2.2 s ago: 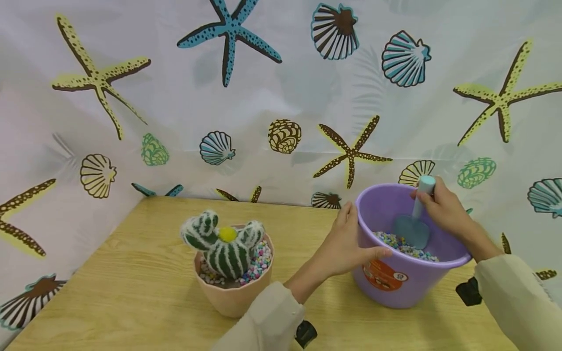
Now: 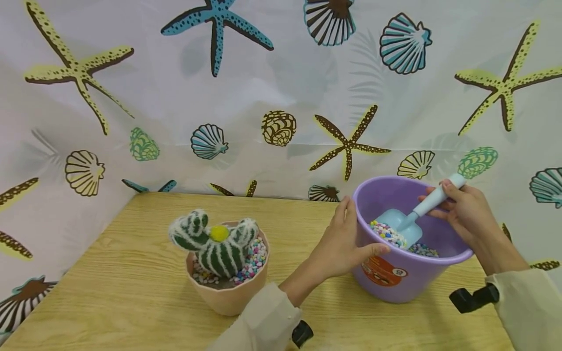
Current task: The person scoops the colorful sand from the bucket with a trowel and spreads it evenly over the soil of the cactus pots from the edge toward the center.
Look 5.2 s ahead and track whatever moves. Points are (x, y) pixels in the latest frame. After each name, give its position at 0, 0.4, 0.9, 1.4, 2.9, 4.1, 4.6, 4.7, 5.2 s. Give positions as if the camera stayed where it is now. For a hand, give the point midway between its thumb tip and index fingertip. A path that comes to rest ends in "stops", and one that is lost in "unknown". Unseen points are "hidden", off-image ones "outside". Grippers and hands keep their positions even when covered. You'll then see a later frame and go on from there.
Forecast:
light blue plastic trowel: (414, 215) (417, 213) (420, 209) (424, 212) (428, 205) (409, 213) (395, 220) (392, 222) (381, 227)
right hand: (410, 180) (415, 178) (421, 175) (422, 174) (445, 182) (431, 190) (418, 194) (416, 196) (405, 201)

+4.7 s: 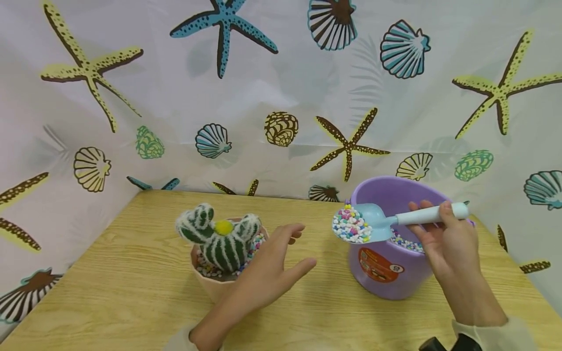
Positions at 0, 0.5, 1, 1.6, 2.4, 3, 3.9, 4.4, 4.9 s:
light blue plastic trowel: (390, 220) (380, 225) (360, 232) (338, 239) (313, 248) (305, 250) (304, 250) (306, 245) (306, 245)
left hand: (293, 234) (278, 246) (265, 254) (228, 260) (190, 245) (199, 239) (204, 247) (211, 249) (213, 244)
right hand: (414, 195) (403, 201) (385, 206) (364, 212) (337, 217) (328, 219) (326, 220) (328, 217) (329, 216)

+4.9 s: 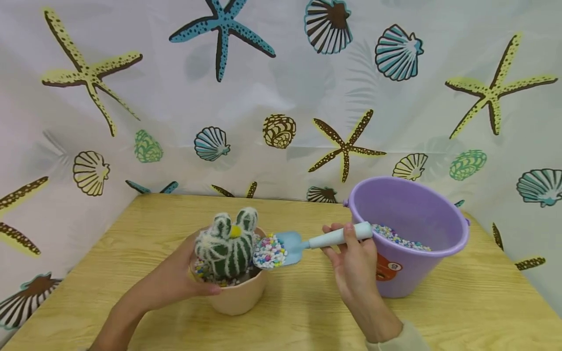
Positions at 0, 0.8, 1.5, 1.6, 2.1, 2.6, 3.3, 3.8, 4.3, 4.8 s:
light blue plastic trowel: (306, 245) (301, 234) (301, 225) (303, 222) (292, 223) (290, 221) (308, 217) (333, 210) (362, 206) (392, 199)
left hand: (213, 245) (212, 250) (209, 250) (209, 249) (212, 251) (213, 251) (211, 252) (222, 278) (257, 287) (290, 276)
right hand: (328, 216) (315, 203) (310, 189) (312, 187) (297, 188) (296, 188) (315, 181) (342, 174) (377, 167) (408, 161)

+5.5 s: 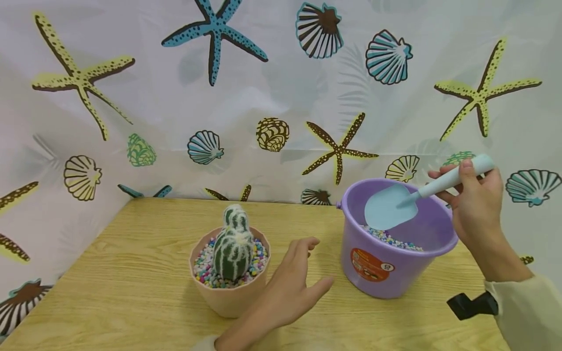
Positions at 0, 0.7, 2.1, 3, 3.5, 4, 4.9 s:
light blue plastic trowel: (415, 196) (419, 204) (409, 212) (402, 222) (397, 215) (395, 217) (409, 206)
left hand: (307, 247) (322, 229) (339, 211) stops
right hand: (429, 160) (417, 168) (389, 181) (388, 183) (384, 179) (384, 179) (412, 175)

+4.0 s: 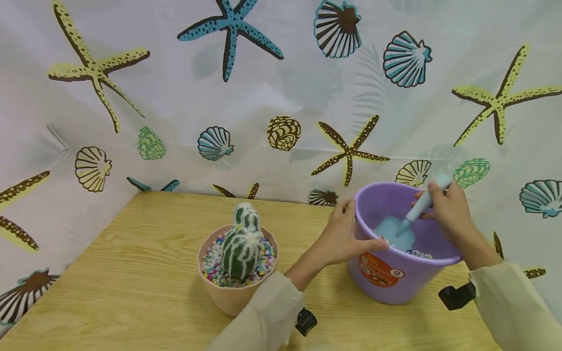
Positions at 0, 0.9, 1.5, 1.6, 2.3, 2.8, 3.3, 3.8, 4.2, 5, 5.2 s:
light blue plastic trowel: (407, 222) (420, 211) (424, 205) (424, 205) (421, 202) (417, 205) (410, 208) (394, 214) (380, 218) (348, 230) (340, 233)
right hand: (397, 183) (425, 180) (427, 180) (426, 179) (431, 180) (431, 183) (427, 187) (414, 193) (403, 197) (372, 207) (363, 210)

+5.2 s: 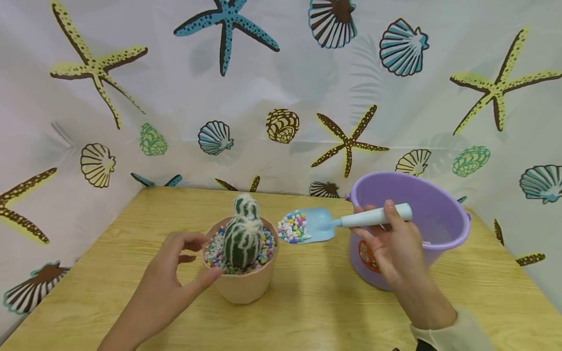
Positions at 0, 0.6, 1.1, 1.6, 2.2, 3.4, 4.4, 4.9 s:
light blue plastic trowel: (337, 222) (321, 230) (317, 227) (313, 228) (302, 222) (324, 204) (427, 189) (418, 212)
left hand: (209, 244) (216, 234) (226, 236) (222, 234) (224, 235) (222, 234) (224, 229) (222, 229)
right hand: (360, 199) (342, 204) (339, 202) (333, 200) (312, 187) (329, 166) (432, 155) (412, 177)

